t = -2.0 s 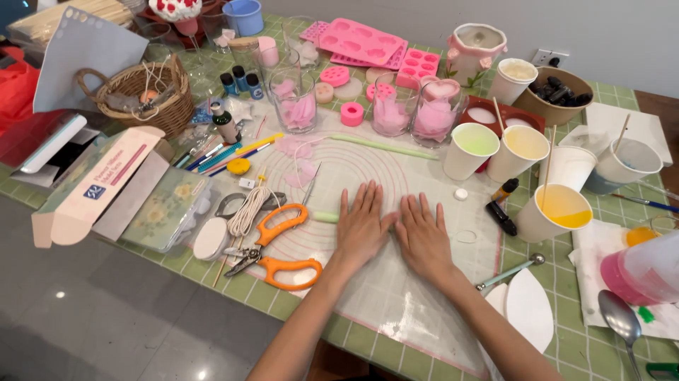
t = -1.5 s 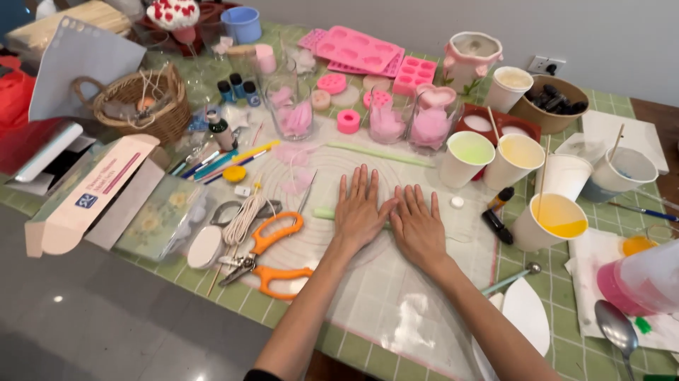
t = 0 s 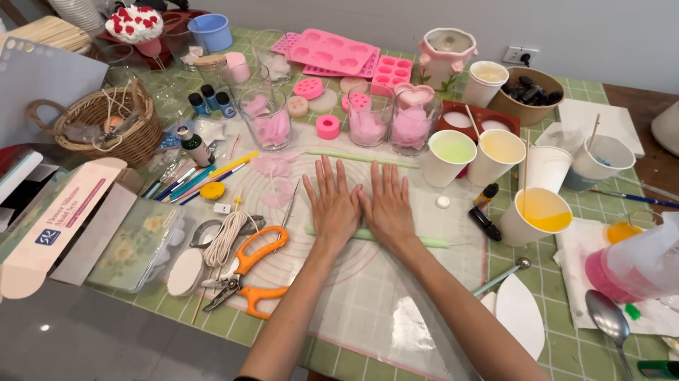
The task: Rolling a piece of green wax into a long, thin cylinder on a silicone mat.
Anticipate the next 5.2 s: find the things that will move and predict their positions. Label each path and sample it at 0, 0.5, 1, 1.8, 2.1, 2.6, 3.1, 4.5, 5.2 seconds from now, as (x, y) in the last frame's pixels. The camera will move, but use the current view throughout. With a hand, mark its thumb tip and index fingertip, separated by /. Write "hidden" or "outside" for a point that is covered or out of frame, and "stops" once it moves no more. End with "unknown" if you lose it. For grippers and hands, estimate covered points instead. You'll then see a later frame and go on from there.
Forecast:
green wax cylinder with wick: (376, 236) (375, 272) (378, 240) (377, 266) (380, 238) (379, 251) (380, 263) (375, 241) (373, 249)
left hand: (358, 187)/(335, 160) (353, 251)/(334, 221) (356, 193)/(335, 165) (348, 243)/(337, 213) (358, 196)/(342, 169) (353, 213)/(337, 184) (354, 236)/(344, 206) (385, 190)/(367, 161) (383, 205)/(369, 171)
right hand: (360, 195)/(377, 162) (359, 268)/(370, 233) (363, 199)/(379, 165) (357, 257)/(366, 225) (362, 204)/(378, 171) (361, 228)/(369, 198) (361, 259)/(367, 226) (390, 200)/(407, 169) (387, 212)/(406, 180)

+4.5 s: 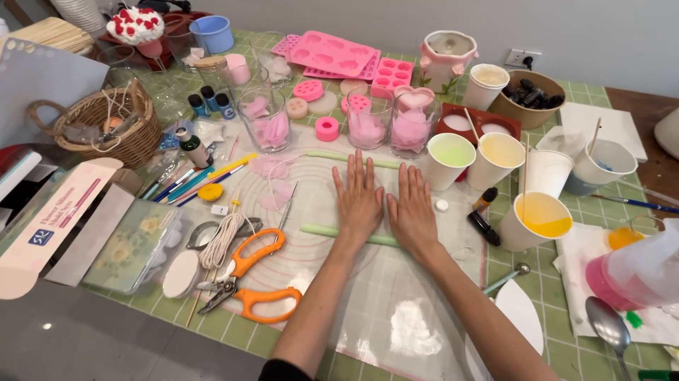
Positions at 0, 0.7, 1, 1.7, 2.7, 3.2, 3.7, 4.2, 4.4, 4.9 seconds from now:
green wax cylinder with wick: (371, 238) (369, 246) (367, 243) (366, 238) (372, 237) (371, 257) (372, 235) (373, 237) (370, 247) (366, 289)
left hand: (383, 187)/(365, 157) (380, 202)/(366, 167) (382, 200)/(366, 166) (378, 190)/(363, 157) (378, 193)/(365, 164) (376, 243)/(368, 212) (382, 200)/(372, 167) (384, 199)/(373, 167) (382, 224)/(375, 193) (374, 296)/(369, 262)
right hand: (388, 197)/(405, 166) (384, 209)/(404, 177) (383, 211)/(403, 180) (380, 198)/(394, 166) (381, 198)/(401, 169) (384, 251)/(403, 219) (386, 202)/(403, 171) (389, 209)/(400, 178) (387, 234)/(395, 203) (384, 317)/(382, 279)

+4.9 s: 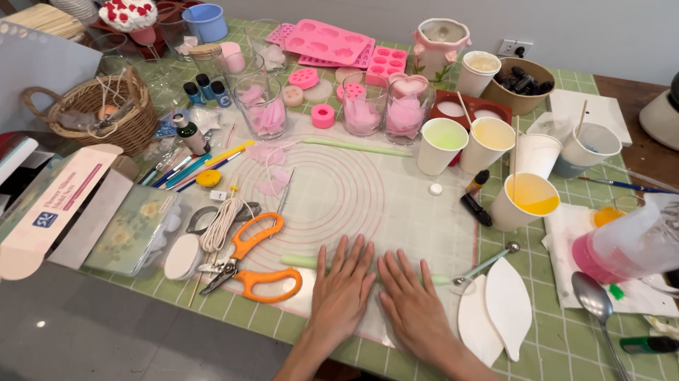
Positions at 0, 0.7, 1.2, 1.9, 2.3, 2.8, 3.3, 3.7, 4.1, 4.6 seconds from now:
green wax cylinder with wick: (365, 270) (370, 212) (368, 247) (368, 238) (368, 211) (368, 224) (363, 251) (364, 254) (368, 218) (365, 241)
left hand: (373, 277)/(368, 245) (380, 173)/(368, 145) (376, 232)/(371, 207) (381, 214)/(369, 183) (381, 167)/(361, 140) (382, 194)/(365, 166) (371, 240)/(363, 213) (372, 263)/(368, 231) (380, 177)/(367, 150) (381, 224)/(367, 194)
right hand: (383, 296)/(381, 260) (385, 178)/(398, 146) (381, 247)/(389, 216) (383, 231)/(393, 197) (380, 177)/(394, 145) (383, 207)/(394, 178) (379, 258)/(382, 228) (379, 285)/(380, 251) (384, 190)/(398, 158) (379, 246)/(393, 209)

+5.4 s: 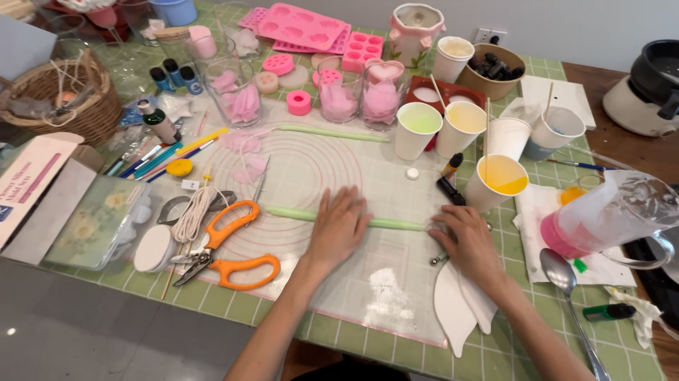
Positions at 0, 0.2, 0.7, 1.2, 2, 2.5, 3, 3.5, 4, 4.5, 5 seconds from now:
green wax cylinder with wick: (347, 219) (347, 219) (350, 221) (350, 221) (353, 227) (354, 231) (354, 231) (355, 233) (353, 210) (357, 239) (351, 213)
left hand: (364, 214)/(360, 200) (350, 232)/(346, 210) (356, 233)/(353, 214) (334, 210)/(337, 191) (277, 163)/(279, 154) (270, 165)/(272, 159) (277, 168)/(279, 161) (284, 168)/(285, 160) (301, 173)/(299, 166) (296, 189)/(295, 183) (332, 176)/(312, 152)
right hand: (434, 232)/(437, 220) (447, 229)/(451, 222) (448, 220)/(450, 194) (339, 186)/(340, 153) (307, 209)/(330, 175) (310, 220)/(332, 186) (306, 221)/(330, 188) (304, 222)/(333, 186) (310, 181)/(334, 148) (337, 219)/(347, 192) (342, 177)/(361, 144)

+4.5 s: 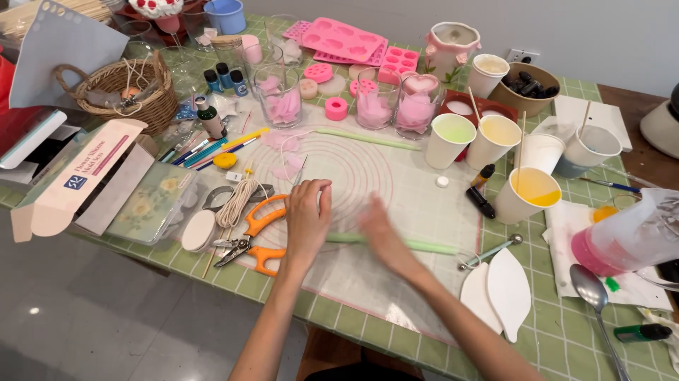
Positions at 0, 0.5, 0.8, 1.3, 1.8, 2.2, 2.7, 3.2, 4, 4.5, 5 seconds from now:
green wax cylinder with wick: (382, 242) (377, 217) (374, 215) (375, 244) (375, 216) (375, 227) (375, 228) (378, 209) (377, 245) (375, 211) (375, 219)
left hand: (329, 189)/(328, 184) (361, 181)/(344, 157) (359, 170)/(345, 147) (357, 229)/(355, 198) (367, 176)/(360, 147) (365, 195)/(357, 168) (364, 200)/(355, 172) (372, 164)/(359, 136) (360, 234)/(360, 205) (367, 171)/(355, 139) (368, 189)/(349, 157)
right hand: (364, 222)/(374, 197) (370, 182)/(391, 151) (364, 176)/(382, 146) (363, 249)/(368, 215) (369, 185)/(379, 153) (370, 206)/(384, 175) (373, 212)/(383, 180) (379, 173)/(394, 143) (373, 253)/(369, 222) (374, 180)/(388, 149) (372, 204)/(391, 170)

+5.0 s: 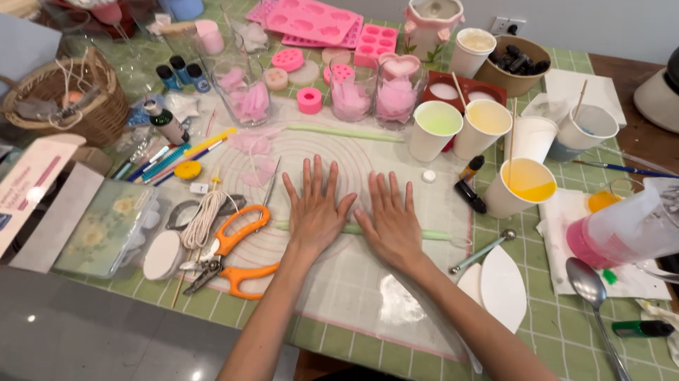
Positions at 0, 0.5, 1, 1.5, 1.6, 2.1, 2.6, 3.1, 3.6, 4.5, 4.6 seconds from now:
green wax cylinder with wick: (362, 230) (362, 234) (361, 231) (365, 229) (365, 230) (360, 228) (359, 234) (358, 239) (355, 233) (363, 265) (362, 275)
left hand: (352, 197)/(330, 162) (352, 194)/(330, 160) (360, 197)/(343, 168) (407, 211)/(393, 178) (407, 211)/(393, 179) (398, 212)/(399, 178) (398, 215)/(399, 179) (392, 217)/(389, 180) (393, 215)/(387, 180) (390, 280)/(384, 237) (390, 297)/(381, 254)
right hand: (358, 214)/(376, 174) (357, 206)/(376, 170) (454, 237)/(459, 218) (482, 223)/(475, 228) (491, 232)/(491, 228) (400, 214)/(410, 181) (385, 216)/(402, 179) (380, 222)/(394, 184) (382, 223)/(393, 184) (374, 327)/(394, 253) (378, 349)/(393, 270)

